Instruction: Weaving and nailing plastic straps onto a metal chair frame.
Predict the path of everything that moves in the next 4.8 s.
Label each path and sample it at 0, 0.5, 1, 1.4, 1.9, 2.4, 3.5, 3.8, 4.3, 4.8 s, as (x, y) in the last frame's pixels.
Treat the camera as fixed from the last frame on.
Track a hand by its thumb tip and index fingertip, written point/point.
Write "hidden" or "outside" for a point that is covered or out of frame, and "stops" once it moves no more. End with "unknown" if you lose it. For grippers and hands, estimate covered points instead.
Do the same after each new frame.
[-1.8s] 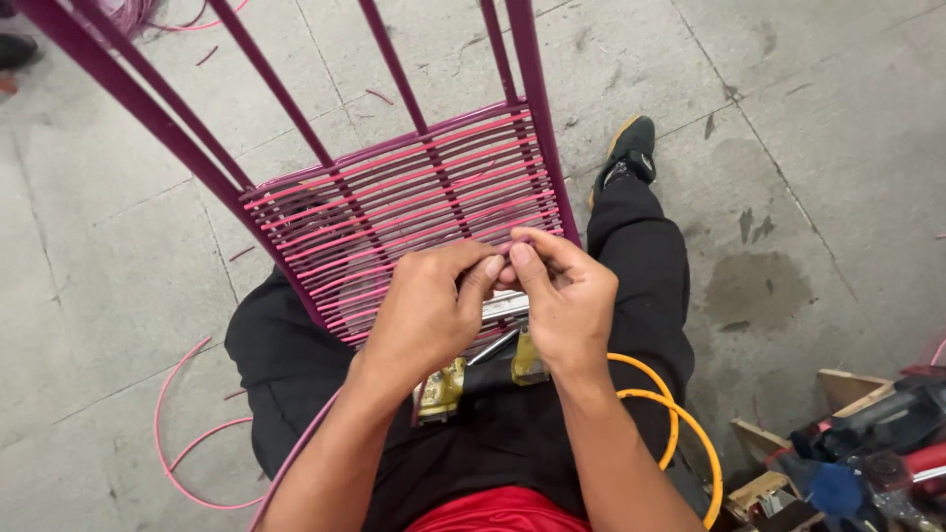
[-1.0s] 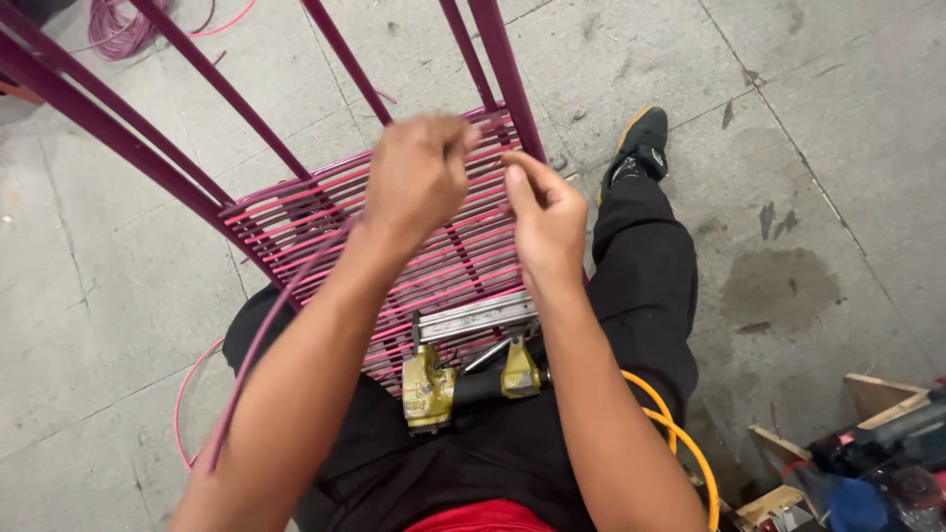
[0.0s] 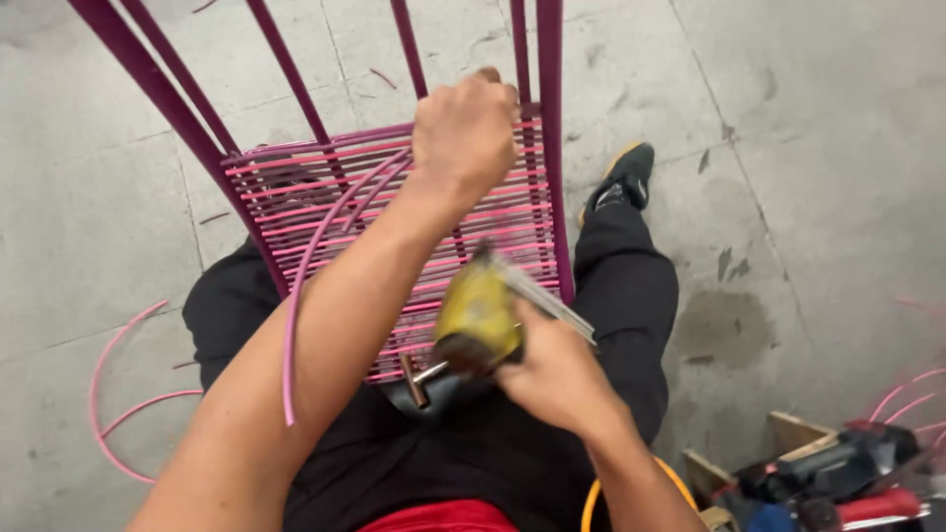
yellow pneumatic nail gun with orange hose: (488, 318) (574, 186) (565, 185) (560, 184) (565, 181) (568, 185) (489, 203) (485, 201) (480, 196) (468, 184)
purple plastic straps: (318, 236) (323, 236) (323, 238) (322, 238) (322, 233) (319, 220) (245, 228) (247, 230) (249, 228) (239, 212)
left hand: (494, 115)/(502, 111) (488, 111)/(489, 112) (492, 113)/(488, 115) (492, 110)/(488, 114) (489, 107)/(487, 110) (489, 103)/(489, 102) (384, 129)/(378, 137) (383, 128)/(378, 136) (384, 132)/(378, 137) (374, 118)/(372, 126)
right hand: (489, 365)/(499, 295) (525, 223)/(537, 225) (521, 225)/(533, 209) (519, 227)/(535, 195) (521, 225)/(536, 197) (531, 233)/(538, 234) (447, 255)/(457, 240) (444, 252)/(454, 236) (444, 248)/(453, 232) (433, 234)/(444, 216)

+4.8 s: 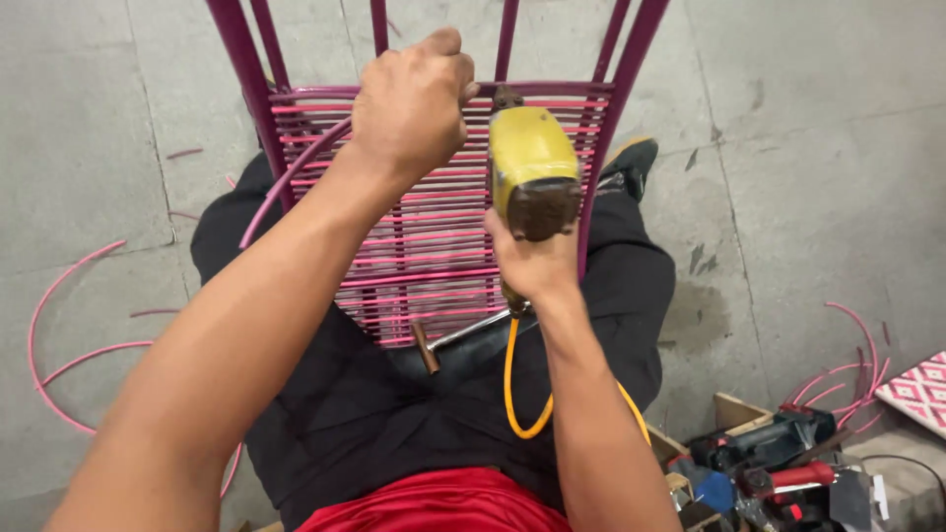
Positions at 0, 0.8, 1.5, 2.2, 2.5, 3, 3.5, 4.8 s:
purple metal chair frame with woven straps: (436, 185) (443, 175) (440, 176) (441, 173) (451, 173) (489, 165) (482, 172) (478, 167)
yellow pneumatic nail gun with orange hose: (532, 170) (513, 209) (506, 189) (505, 191) (499, 177) (479, 213) (458, 213) (453, 200)
purple plastic straps: (303, 160) (241, 165) (241, 167) (243, 166) (248, 160) (162, 211) (181, 212) (184, 201)
left hand: (463, 86)/(457, 95) (392, 91)/(378, 98) (390, 95)/(373, 98) (390, 93)/(375, 98) (391, 93)/(376, 101) (322, 88)/(318, 92) (335, 100)/(307, 99) (338, 102)/(308, 99)
right hand: (488, 214)/(501, 198) (445, 251)/(453, 259) (427, 228)/(431, 242) (426, 229)/(432, 239) (428, 221)/(435, 209) (424, 260)/(442, 230) (386, 258)/(395, 238) (379, 240)/(393, 216)

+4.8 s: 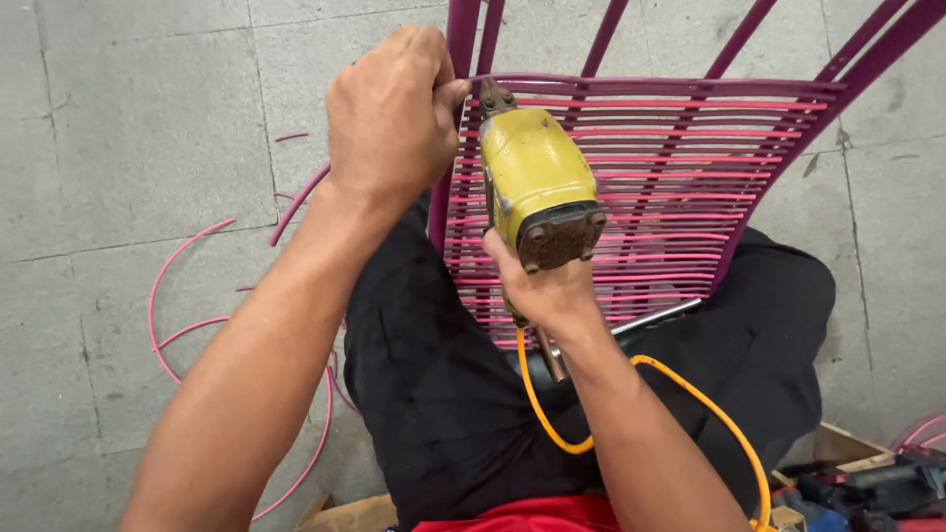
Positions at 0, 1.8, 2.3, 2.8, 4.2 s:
purple metal chair frame with woven straps: (621, 163) (630, 158) (589, 158) (579, 148) (575, 143)
yellow pneumatic nail gun with orange hose: (540, 185) (557, 311) stops
purple plastic straps: (303, 195) (408, 181) (371, 90) (408, 71) (418, 57)
small knife: hidden hidden (753, 234) (452, 108) (451, 89)
left hand: (464, 84)/(436, 82) (397, 69)/(393, 77) (413, 79)/(390, 48) (433, 77)/(416, 28) (435, 79)/(420, 56)

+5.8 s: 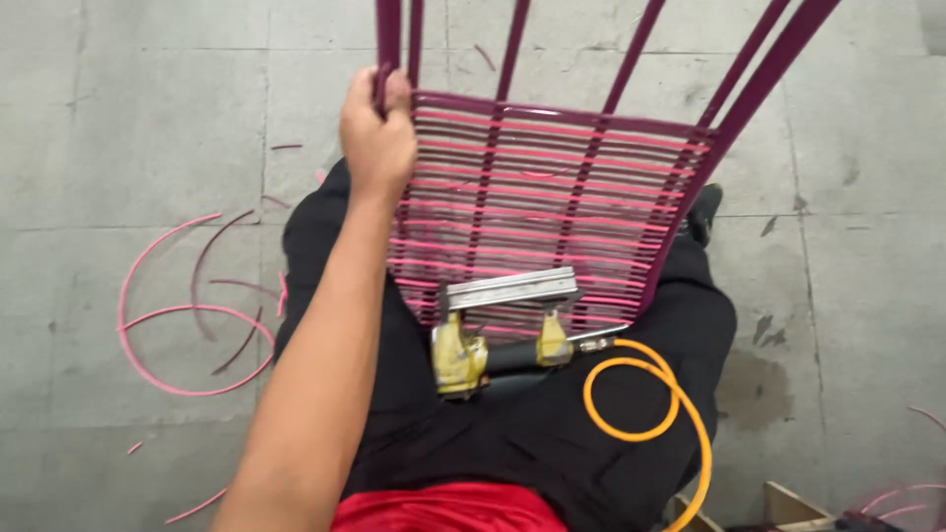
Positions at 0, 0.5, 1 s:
short purple plastic strip: (381, 89) (365, 95) (331, 230)
left hand: (398, 70)/(395, 75) (380, 84)/(371, 87) (320, 225)/(314, 233)

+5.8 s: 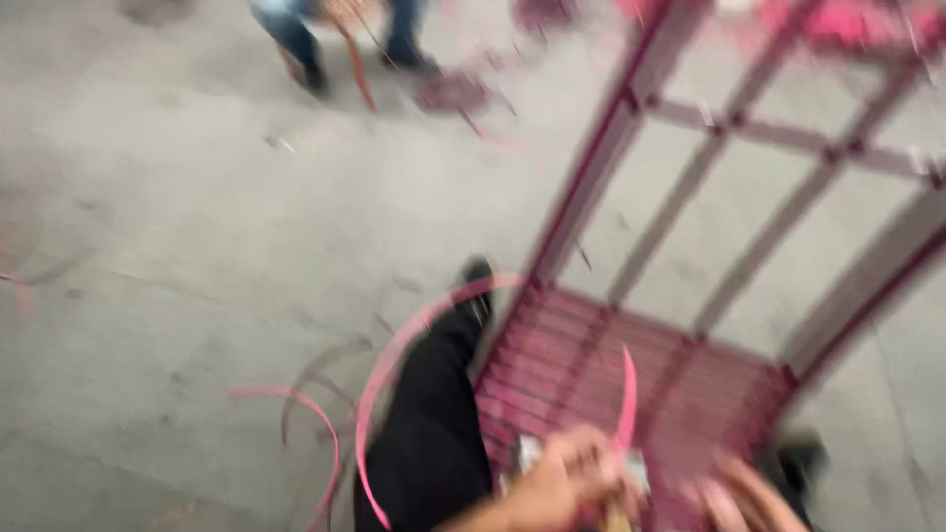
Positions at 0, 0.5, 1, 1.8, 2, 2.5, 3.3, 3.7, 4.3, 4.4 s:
long pink plastic strap: (377, 377) (420, 351) (454, 314) (467, 354) (479, 347) (481, 385) (693, 383) (711, 373) (776, 333) (783, 326)
short purple plastic strip: hidden outside (668, 484) (606, 430) (589, 415) (540, 372) (583, 466) hidden hidden hidden
left hand: (618, 476)/(615, 475) (642, 475)/(647, 473) (643, 485)/(649, 470) (653, 484)/(656, 469) (642, 450)/(658, 434) (644, 408)/(656, 402) (677, 389)/(663, 416) (704, 375)/(683, 393) (769, 336)/(764, 333) (764, 328)/(762, 326)

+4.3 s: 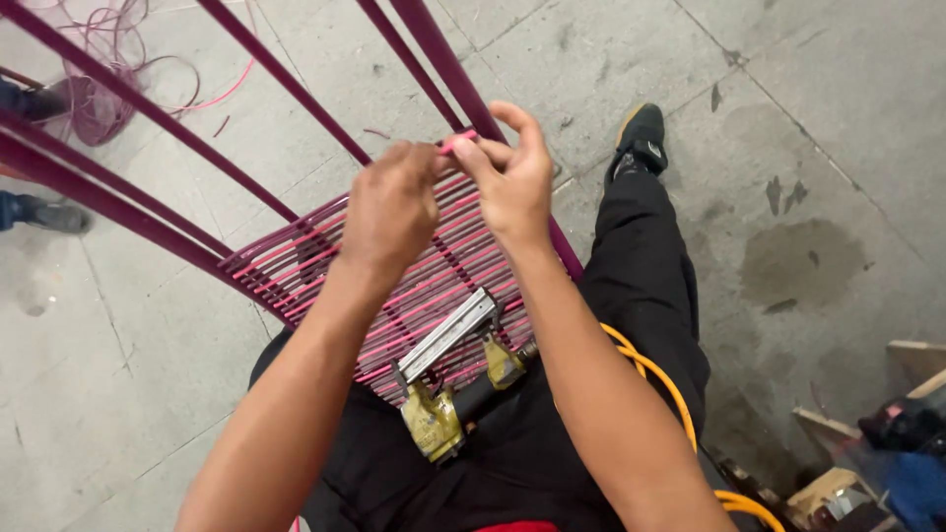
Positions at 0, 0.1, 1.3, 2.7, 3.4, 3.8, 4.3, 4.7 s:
purple metal chair frame with woven straps: (399, 259) (397, 256) (379, 236) (373, 245) (368, 245) (387, 231) (389, 233) (395, 232)
yellow pneumatic nail gun with orange hose: (458, 387) (458, 387) (447, 368) (493, 184) (482, 220) (457, 238) (446, 218) (448, 212)
long pink plastic strap: (455, 142) (448, 133) (435, 121) (312, 260) (304, 271) (367, 147) (233, 310) (238, 309)
left hand: (437, 159)/(438, 157) (432, 153)/(434, 149) (422, 134)/(416, 149) (417, 151)/(408, 147) (396, 132)/(388, 123) (342, 165)/(339, 175) (326, 170)/(323, 176) (333, 172)/(326, 179)
right hand: (465, 141)/(493, 107) (483, 150)/(514, 114) (457, 392)/(439, 350) (462, 228)/(467, 204) (454, 258)/(460, 229) (435, 276)/(440, 252) (422, 271)/(426, 242) (420, 261)/(428, 230)

